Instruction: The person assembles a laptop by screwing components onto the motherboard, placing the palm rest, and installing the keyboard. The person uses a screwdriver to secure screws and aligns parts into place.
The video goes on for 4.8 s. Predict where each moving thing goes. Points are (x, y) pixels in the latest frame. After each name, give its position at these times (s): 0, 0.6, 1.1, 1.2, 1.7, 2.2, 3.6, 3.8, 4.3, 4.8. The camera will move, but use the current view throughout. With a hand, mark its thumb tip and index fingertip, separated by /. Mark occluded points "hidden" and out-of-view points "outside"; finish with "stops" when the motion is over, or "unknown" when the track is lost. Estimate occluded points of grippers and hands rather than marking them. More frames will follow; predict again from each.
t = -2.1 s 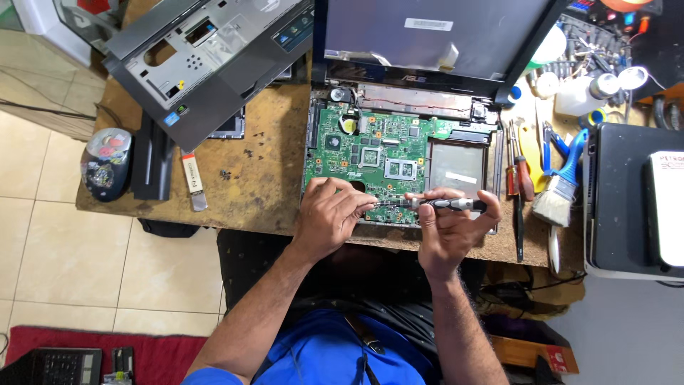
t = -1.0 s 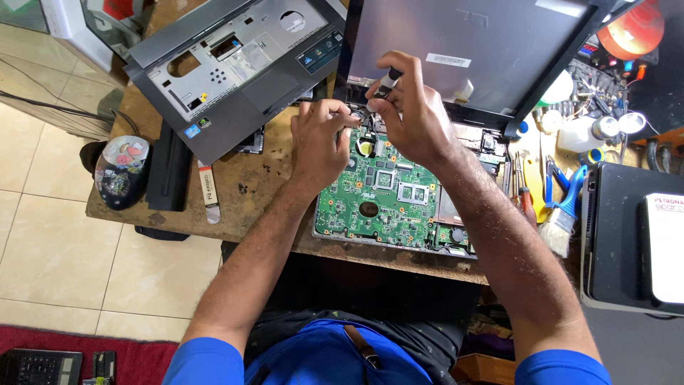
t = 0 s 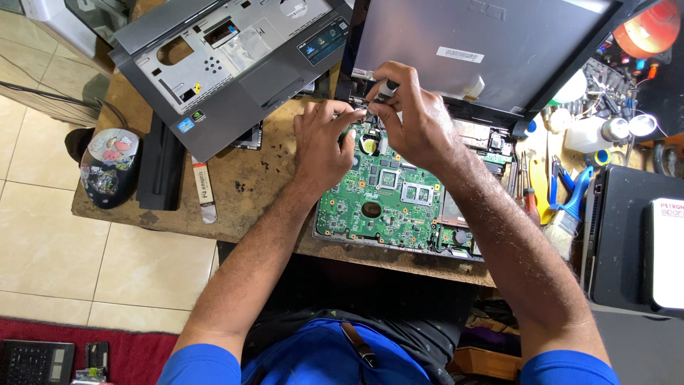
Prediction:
black and silver precision screwdriver: (381, 93) (366, 91) (371, 82) (372, 93) (362, 92) (366, 91) (374, 93) (373, 91) (366, 94) (365, 98)
left hand: (346, 135)/(362, 116) (349, 130)/(359, 108) (318, 139)/(322, 127) (299, 139)/(294, 137) (277, 147)/(267, 173) (293, 139)/(286, 138) (340, 164)/(343, 157) (339, 163)/(342, 164) (338, 165)/(338, 171) (342, 166)/(342, 173)
right hand: (374, 105)/(379, 76) (363, 90)/(377, 86) (376, 97)/(356, 64) (364, 93)/(367, 80) (357, 104)/(350, 73) (376, 109)/(343, 64) (369, 89)/(383, 87) (367, 98)/(374, 81) (364, 102)/(368, 78) (369, 105)/(358, 79)

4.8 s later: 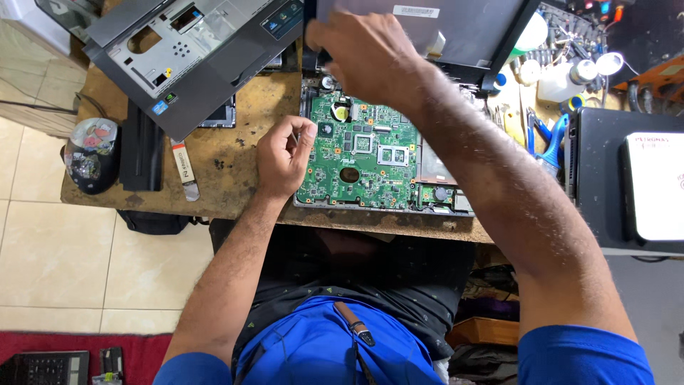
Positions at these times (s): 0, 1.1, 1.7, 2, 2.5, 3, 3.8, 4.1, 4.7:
black and silver precision screwdriver: (326, 60) (348, 60) (420, 185) (424, 207) (427, 215) (421, 163) (413, 159) (412, 159) (396, 165)
tiny black screw: hidden hidden (362, 200) (365, 210) (368, 212) (392, 172) hidden hidden hidden
left hand: (312, 129)/(314, 137) (323, 129)/(323, 127) (361, 202)/(356, 197) (366, 211)/(361, 211) (364, 212)/(362, 214) (382, 173)/(388, 175) (374, 175)/(384, 172) (408, 167)/(403, 153) (399, 171)/(388, 170)
right hand: (331, 66)/(316, 42) (342, 71)/(337, 53) (416, 189)/(447, 156) (421, 209)/(451, 193) (422, 216)/(451, 211) (417, 163)/(426, 154) (397, 167)/(409, 155) (386, 169)/(423, 148) (411, 165)/(393, 142)

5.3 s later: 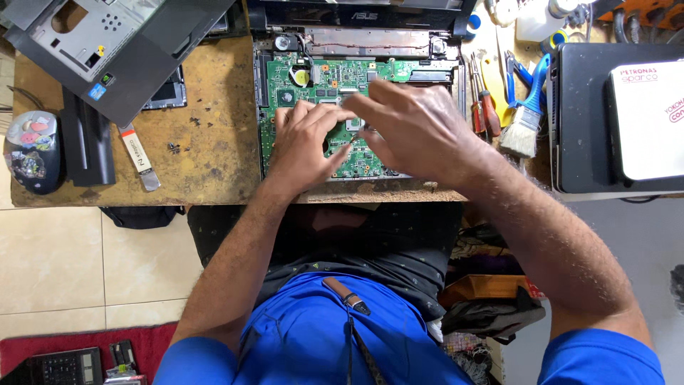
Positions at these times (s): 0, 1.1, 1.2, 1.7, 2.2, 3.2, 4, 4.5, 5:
black and silver precision screwdriver: (361, 132) (357, 132) (357, 133) (355, 132) (358, 131) (362, 129) (361, 133) (360, 133) (357, 109)
left hand: (355, 145)/(349, 120) (319, 144)/(318, 128) (309, 139)/(309, 131) (186, 129)/(184, 122) (216, 131)/(205, 121) (340, 139)/(338, 138) (224, 119)/(221, 118) (202, 105)/(203, 106) (265, 130)/(270, 129)
right hand: (364, 129)/(352, 108) (363, 125)/(350, 109) (364, 123)/(350, 110) (347, 124)/(363, 109) (361, 124)/(362, 115) (363, 125)/(344, 105) (366, 131)/(363, 126) (363, 133)/(355, 122) (355, 125)/(358, 90)

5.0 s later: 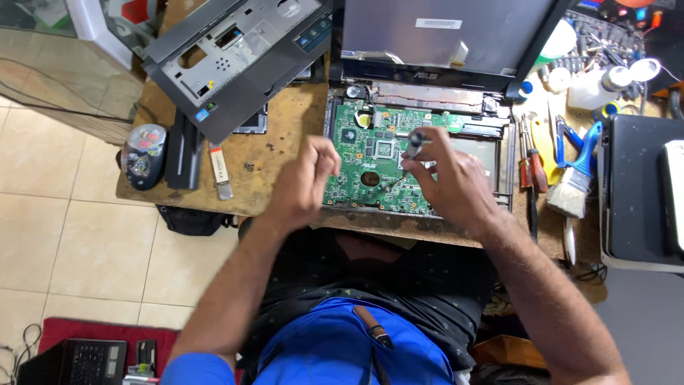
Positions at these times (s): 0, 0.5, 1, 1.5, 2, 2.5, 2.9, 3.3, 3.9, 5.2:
black and silver precision screwdriver: (411, 152) (466, 195) (477, 206) (454, 197) (438, 198) (434, 201) (431, 202) (443, 196) (474, 189) (467, 193)
tiny black screw: hidden (381, 201) (398, 203) hidden hidden hidden hidden hidden (416, 196) (408, 188)
left hand: (330, 160)/(333, 160) (375, 196)/(375, 197) (386, 203)/(387, 200) (409, 201)/(414, 205) (391, 209)/(411, 204) (394, 208)/(411, 205) (393, 208)/(412, 204) (426, 201)/(432, 192) (413, 198)/(413, 197) (404, 188)/(404, 187)
right hand: (408, 165)/(415, 136) (454, 202)/(503, 184) (462, 210)/(513, 199) (443, 202)/(457, 182) (431, 204)/(432, 187) (431, 205)/(426, 194) (429, 206)/(423, 196) (428, 201)/(433, 185) (456, 186)/(492, 179) (447, 193)/(482, 190)

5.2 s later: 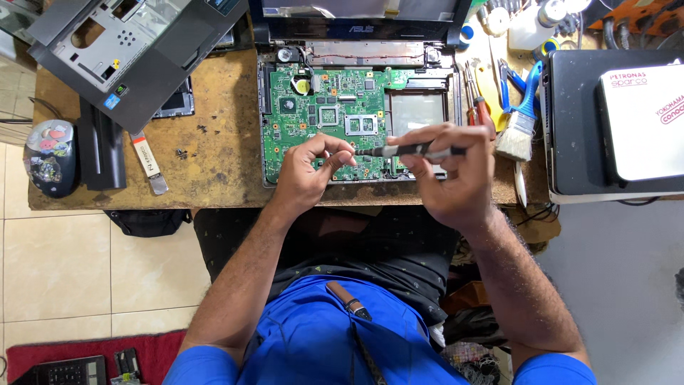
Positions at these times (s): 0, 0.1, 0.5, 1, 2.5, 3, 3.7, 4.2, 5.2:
black and silver precision screwdriver: (411, 150) (409, 154) (398, 161) (394, 162) (386, 165) (384, 159) (380, 162) (377, 164) (377, 169)
left hand: (354, 154)/(354, 152) (355, 155)/(355, 156) (350, 158)/(375, 156) (349, 157)/(373, 155) (350, 156)/(372, 154) (386, 167)/(382, 158) (381, 171)/(375, 163) (338, 164)/(346, 151) (329, 159)/(331, 150)
right hand: (392, 153)/(425, 144) (390, 156)/(418, 150) (386, 167)/(386, 150) (384, 168)/(383, 155) (374, 168)/(382, 155) (381, 161)/(376, 147) (380, 166)/(366, 150) (378, 160)/(374, 149) (376, 172)/(358, 147)

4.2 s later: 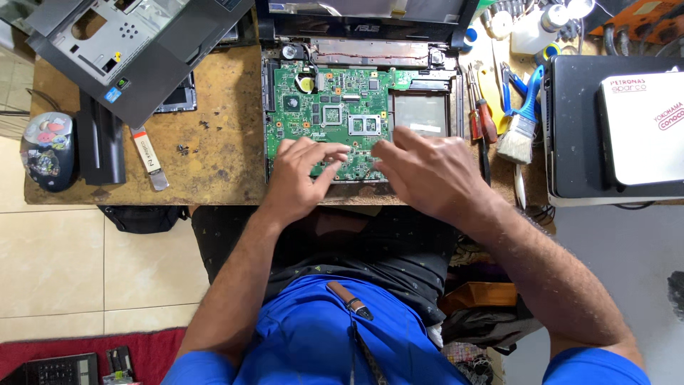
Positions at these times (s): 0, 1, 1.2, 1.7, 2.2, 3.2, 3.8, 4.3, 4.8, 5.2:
black and silver precision screwdriver: (382, 165) (381, 170) (378, 168) (381, 167) (425, 140) (432, 134) (450, 145) (473, 148) (456, 146) (430, 133)
left hand: (341, 164)/(349, 151) (333, 160)/(334, 150) (332, 158)/(333, 149) (327, 159)/(334, 149) (314, 156)/(325, 145) (194, 133)/(194, 126) (289, 126)/(289, 131) (394, 148)/(395, 147) (390, 148)/(386, 147) (380, 149)/(389, 151)
right hand: (382, 161)/(378, 150) (379, 173)/(362, 147) (380, 165)/(367, 149) (383, 168)/(377, 157) (419, 141)/(419, 132) (448, 144)/(454, 139) (454, 148)/(470, 136) (478, 145)/(503, 139) (439, 147)/(466, 141) (416, 137)/(433, 123)

